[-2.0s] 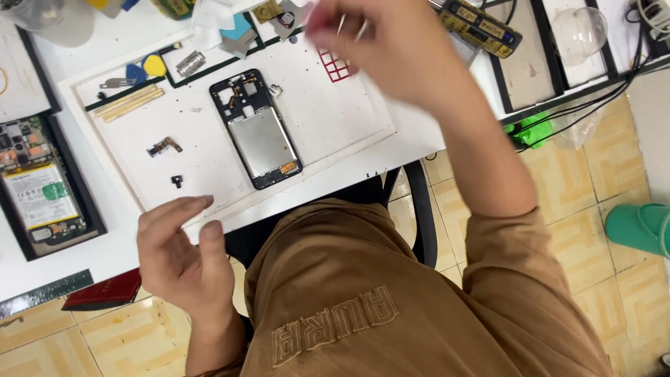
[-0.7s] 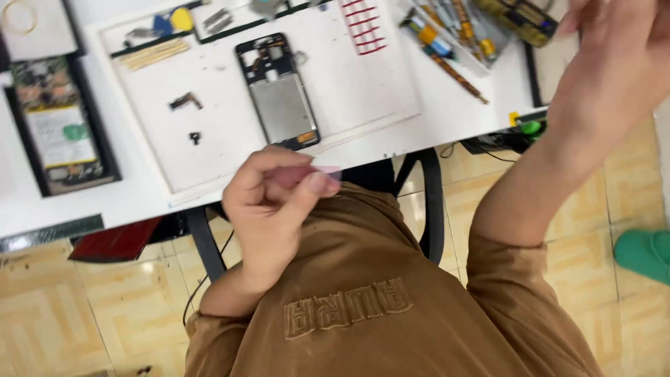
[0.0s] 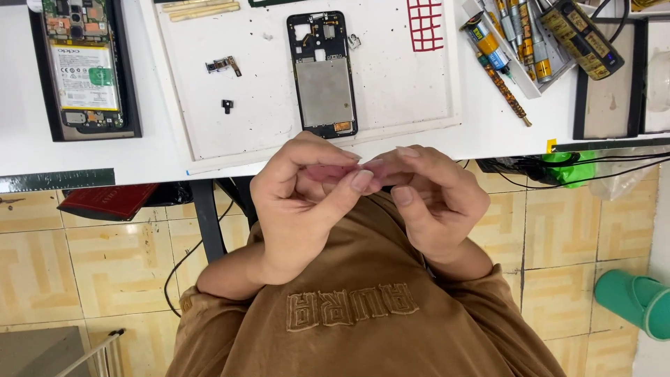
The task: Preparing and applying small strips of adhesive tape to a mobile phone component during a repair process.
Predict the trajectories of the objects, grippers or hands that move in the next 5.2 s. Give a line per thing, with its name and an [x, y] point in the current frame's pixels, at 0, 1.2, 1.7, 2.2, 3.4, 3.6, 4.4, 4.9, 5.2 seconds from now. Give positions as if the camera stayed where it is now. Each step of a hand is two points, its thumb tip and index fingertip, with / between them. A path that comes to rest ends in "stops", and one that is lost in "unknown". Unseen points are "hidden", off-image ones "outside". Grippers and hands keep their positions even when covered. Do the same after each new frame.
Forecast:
pink translucent tape sheet: [348, 171] [327, 154] [327, 157] [293, 148] outside outside outside outside outside
brass-handled scissors: hidden hidden hidden [639, 192] [87, 288] [70, 287] stops
left hand: [366, 173]/[349, 163] [334, 150]/[320, 137] [337, 158]/[325, 127] [304, 147]/[308, 134] outside outside outside outside outside

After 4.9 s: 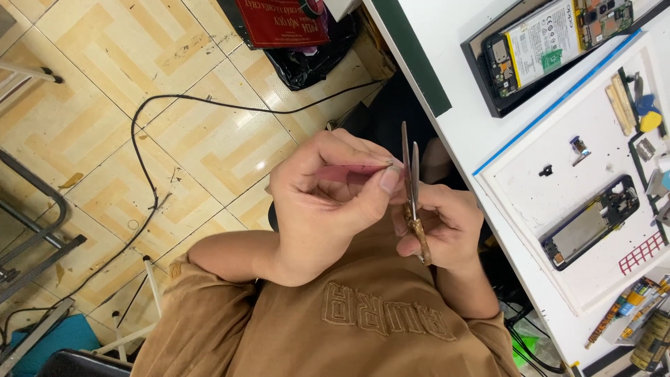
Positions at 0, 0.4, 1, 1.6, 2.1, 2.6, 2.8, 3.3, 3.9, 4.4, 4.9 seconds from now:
pink translucent tape sheet: [361, 172] [359, 173] [357, 174] [356, 174] [358, 176] [357, 176] [358, 176] [346, 175] [465, 211] [587, 317] [633, 338]
brass-handled scissors: [412, 207] [417, 205] [426, 204] [425, 204] [425, 208] [426, 209] [427, 208] [434, 196] [527, 280] [619, 315] hidden
left hand: [393, 173]/[380, 165] [391, 176]/[377, 167] [385, 181]/[376, 171] [385, 179]/[373, 171] [387, 181]/[373, 177] [385, 182]/[369, 176] [385, 182]/[369, 175] [382, 186]/[367, 178] [464, 204]/[465, 196] [589, 310]/[598, 307] [633, 327]/[636, 322]
right hand: [407, 250]/[397, 190] [405, 251]/[396, 194] [403, 254]/[404, 209] [402, 250]/[403, 206] [402, 255]/[400, 211] [402, 255]/[400, 211] [403, 251]/[405, 209] [413, 242]/[407, 201] [551, 319]/[562, 289] [632, 326]/[658, 327] unknown

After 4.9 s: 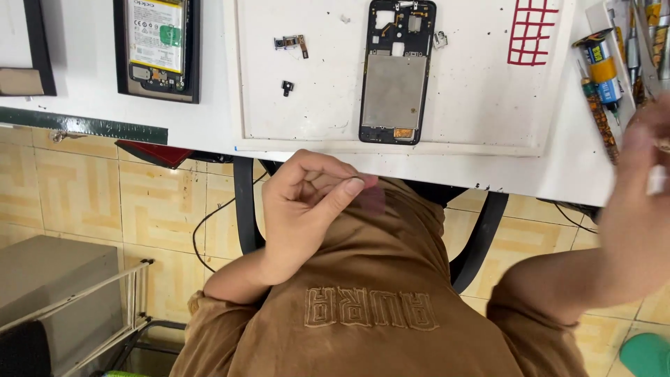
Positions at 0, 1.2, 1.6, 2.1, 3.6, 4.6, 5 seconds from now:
pink translucent tape sheet: [370, 195] [429, 159] [410, 157] [413, 130] [396, 188] [389, 195] [380, 194]
small phone component with flex cable: [291, 43] [291, 43] [294, 38] [344, 141] [383, 184] [386, 191] [387, 194]
left hand: [360, 184]/[350, 178] [282, 65]/[260, 13] [286, 48]/[266, 19] [314, 164]/[263, 129] [350, 204]/[325, 184] [338, 224]/[329, 195] [346, 213]/[314, 194]

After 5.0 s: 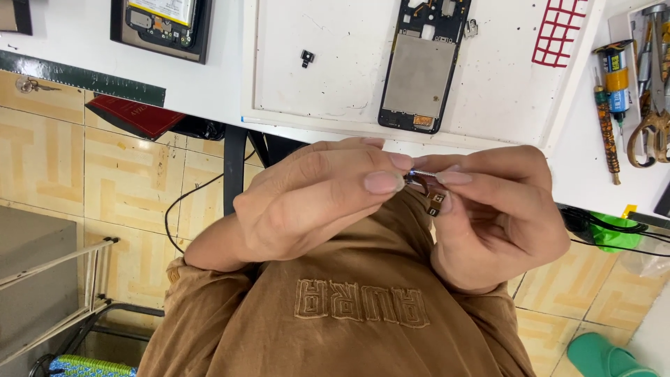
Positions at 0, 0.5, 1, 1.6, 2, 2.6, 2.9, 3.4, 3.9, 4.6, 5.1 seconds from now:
pink translucent tape sheet: [431, 180] [427, 182] [436, 188] [445, 179] [462, 187] [452, 175] [452, 172] [444, 168] [442, 162] stops
small phone component with flex cable: [421, 182] [412, 177] [408, 190] [413, 177] [416, 178] [414, 175] [416, 168] [412, 165] [420, 172] stops
left hand: [395, 198]/[380, 171] [397, 184]/[379, 158] [406, 185]/[394, 162] [413, 192]/[426, 173] [390, 183]/[414, 171] [390, 184]/[406, 169] [390, 180]/[408, 169] [387, 183]/[400, 173] [396, 171]/[378, 153] [395, 187]/[363, 155] [398, 195]/[357, 155]
right hand: [442, 187]/[453, 178] [423, 182]/[446, 181] [444, 192]/[463, 190] [457, 181]/[475, 177] [485, 179]/[503, 174] [448, 157]/[476, 162] [447, 153]/[474, 157] [440, 148]/[461, 152] [432, 152]/[456, 158] [429, 153]/[464, 162] [430, 154]/[463, 160]

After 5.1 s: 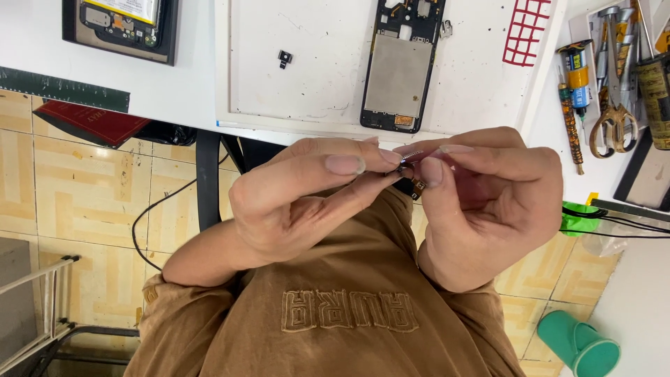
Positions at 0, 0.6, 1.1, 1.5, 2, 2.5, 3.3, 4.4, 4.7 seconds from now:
pink translucent tape sheet: [435, 160] [434, 162] [430, 157] [441, 142] [507, 147] [449, 190] [425, 236] [427, 254] [431, 251]
brass-handled scissors: [612, 99] [612, 99] [612, 99] [612, 99] [612, 99] [612, 99] [647, 143] [494, 242] [494, 237]
small phone component with flex cable: [409, 171] [405, 168] [405, 165] [390, 137] [297, 35] [296, 41] stops
left hand: [394, 196]/[356, 158] [389, 194]/[355, 157] [385, 197]/[350, 157] [368, 159]/[317, 112] [312, 41]/outside [437, 197]/[428, 156] [427, 235]/[438, 209] [442, 256]/[455, 197] [444, 252]/[458, 194]
right hand: [426, 154]/[461, 159] [422, 162]/[452, 163] [421, 154]/[450, 159] [445, 135]/[472, 146] [522, 147]/[527, 140] [466, 185]/[476, 176] [649, 182]/[668, 143] [527, 266]/[493, 236] [523, 259]/[491, 232]

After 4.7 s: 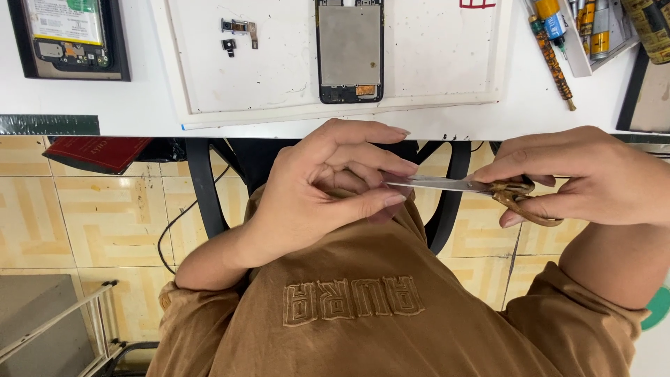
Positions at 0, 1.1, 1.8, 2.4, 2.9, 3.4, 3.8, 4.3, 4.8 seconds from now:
pink translucent tape sheet: hidden [397, 193] [475, 196] [490, 209] [486, 205] [446, 190] [449, 152] outside [246, 1]
brass-handled scissors: [482, 187] [479, 182] [464, 180] [466, 183] [463, 180] [479, 168] [409, 105] hidden hidden
left hand: [400, 203]/[399, 138] [398, 193]/[408, 167] [404, 187]/[410, 170] [407, 190]/[412, 172] [405, 188]/[412, 171] [385, 161]/[389, 145] [402, 124]/[390, 111] [195, 165]/[178, 168] [3, 244]/[15, 234]
right hand: [510, 203]/[470, 179] [501, 217]/[464, 175] [502, 193]/[460, 182] [495, 208]/[463, 186] [495, 194]/[461, 183] [514, 192]/[485, 169] [391, 141]/[422, 101] outside [346, 72]/[351, 108]

